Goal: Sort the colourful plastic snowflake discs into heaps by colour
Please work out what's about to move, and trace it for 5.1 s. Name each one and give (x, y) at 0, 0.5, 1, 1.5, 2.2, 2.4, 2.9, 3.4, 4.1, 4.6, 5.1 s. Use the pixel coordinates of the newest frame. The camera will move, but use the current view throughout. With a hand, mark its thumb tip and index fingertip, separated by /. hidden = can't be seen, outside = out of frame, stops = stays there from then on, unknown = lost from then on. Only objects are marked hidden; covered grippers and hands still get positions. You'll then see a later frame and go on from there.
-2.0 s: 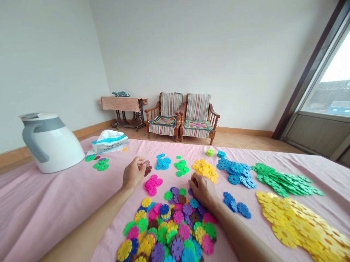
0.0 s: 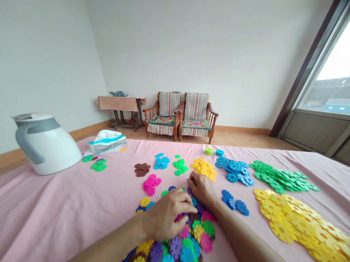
brown snowflake discs: hidden (184, 212) (159, 170) (139, 165) stops
brown snowflake disc: hidden hidden hidden hidden (172, 210) (171, 209) (166, 203) hidden hidden hidden (160, 195)
left hand: (187, 218)/(201, 216) (191, 215)/(194, 215) (158, 169)/(158, 173) (148, 164)/(148, 165) (173, 228)/(177, 211) (173, 227)/(176, 214) (164, 212)/(172, 212) (164, 233)/(169, 219) (164, 221)/(169, 213) (166, 209)/(166, 206) (172, 210)/(166, 203)

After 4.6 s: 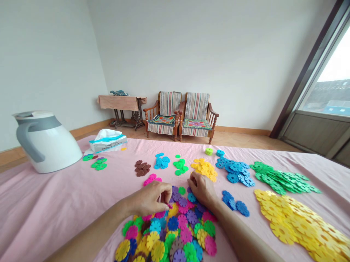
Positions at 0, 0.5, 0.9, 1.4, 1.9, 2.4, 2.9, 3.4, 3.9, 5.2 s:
brown snowflake disc: hidden (160, 195) (158, 182) (144, 169) hidden hidden hidden hidden hidden hidden
brown snowflake disc: hidden hidden hidden hidden hidden (183, 218) (175, 215) (155, 177) (140, 166) hidden
green snowflake disc: (166, 193) (166, 193) (166, 193) (166, 193) (166, 193) (166, 193) (166, 193) (166, 193) (166, 193) (175, 178)
left hand: (167, 209)/(167, 205) (172, 210)/(167, 203) (167, 186)/(164, 190) (151, 169)/(152, 169) (178, 235)/(177, 216) (186, 237)/(186, 218) (185, 232)/(182, 223) (165, 180)/(163, 182) (147, 165)/(147, 163) (173, 174)/(172, 180)

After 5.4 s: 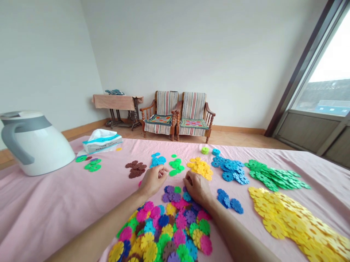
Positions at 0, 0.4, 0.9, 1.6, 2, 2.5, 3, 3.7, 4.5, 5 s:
green snowflake disc: (178, 190) (178, 190) (178, 193) (175, 176) (180, 174) (180, 174) (180, 174) (180, 174) (180, 174) hidden
bunch of purple snowflake discs: (171, 194) (171, 194) (171, 194) (171, 194) (171, 194) (170, 199) (170, 199) (174, 197) (174, 196) (172, 181)
left hand: (168, 173)/(170, 173) (179, 195)/(179, 190) (178, 198)/(180, 193) (172, 179)/(173, 175) (169, 192)/(171, 188) (166, 206)/(173, 200) (165, 203)/(171, 202) (171, 197)/(171, 203) (172, 198)/(171, 202) (174, 182)/(171, 187)

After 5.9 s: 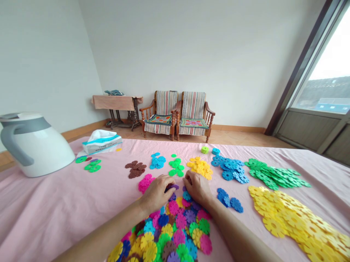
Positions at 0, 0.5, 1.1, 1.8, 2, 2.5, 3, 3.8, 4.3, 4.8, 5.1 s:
bunch of purple snowflake discs: (172, 187) (169, 191) (173, 196) (173, 189) (173, 191) (173, 187) (172, 191) (172, 191) (172, 191) (173, 186) (172, 185)
left hand: (175, 187)/(175, 191) (168, 193)/(173, 192) (167, 200)/(180, 197) (168, 189)/(175, 193) (169, 192)/(176, 195) (167, 189)/(175, 190) (167, 193)/(174, 194) (168, 194)/(176, 196) (168, 195)/(175, 196) (169, 190)/(174, 190) (170, 187)/(172, 189)

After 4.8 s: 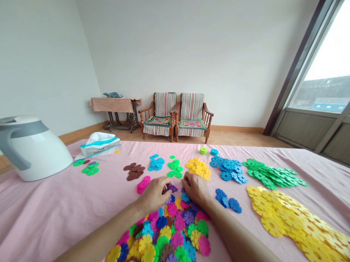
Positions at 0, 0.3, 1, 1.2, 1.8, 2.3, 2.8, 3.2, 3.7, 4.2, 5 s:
bunch of purple snowflake discs: (172, 188) (171, 186) (171, 187) (171, 183) (187, 170) (204, 161) (197, 165) (189, 185) (187, 197) stops
heap of mixed-colour snowflake discs: (161, 233) (161, 233) (161, 233) (161, 233) (161, 233) (167, 240) (162, 242) (153, 243) (147, 243) stops
pink snowflake disc: hidden hidden hidden hidden hidden hidden (196, 212) (196, 212) (196, 212) (196, 211) (185, 200)
left hand: (168, 192)/(173, 192) (168, 189)/(170, 191) (170, 190)/(172, 191) (171, 188)/(173, 189) (172, 186)/(176, 183) (222, 238)/(217, 205) (192, 219)/(192, 213) (162, 213)/(166, 215) (147, 183)/(150, 185) (161, 200)/(167, 189) (150, 202)/(161, 203)
right hand: (185, 180)/(185, 183) (183, 184)/(184, 184) (179, 185)/(179, 179) (173, 187)/(174, 182) (183, 170)/(188, 172) (201, 160)/(205, 162) (194, 164)/(199, 167) (189, 189)/(195, 188) (198, 201)/(196, 201) (201, 216)/(194, 210) (190, 202)/(188, 203)

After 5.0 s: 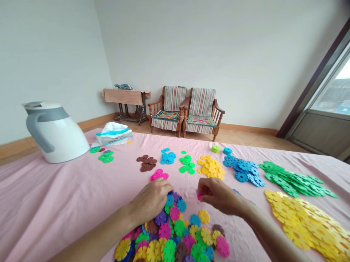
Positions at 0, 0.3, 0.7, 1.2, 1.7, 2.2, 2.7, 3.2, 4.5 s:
pink snowflake disc: (200, 196) (182, 196) (161, 172) stops
dark blue snowflake disc: hidden hidden (177, 197) (177, 197) (178, 201) (181, 200) (237, 198) stops
dark blue snowflake disc: hidden hidden hidden hidden hidden hidden (180, 200) (181, 201) (250, 208)
left hand: (165, 194)/(175, 197) (181, 197)/(183, 193) (161, 171)/(161, 172) (156, 169)/(158, 168) stops
right hand: (205, 199)/(204, 199) (189, 199)/(185, 191) (190, 186)/(189, 183) (182, 198)/(178, 196) (183, 206)/(180, 201) (186, 200)/(183, 200) (236, 191)/(233, 195) (185, 204)/(180, 197) (183, 205)/(178, 202)

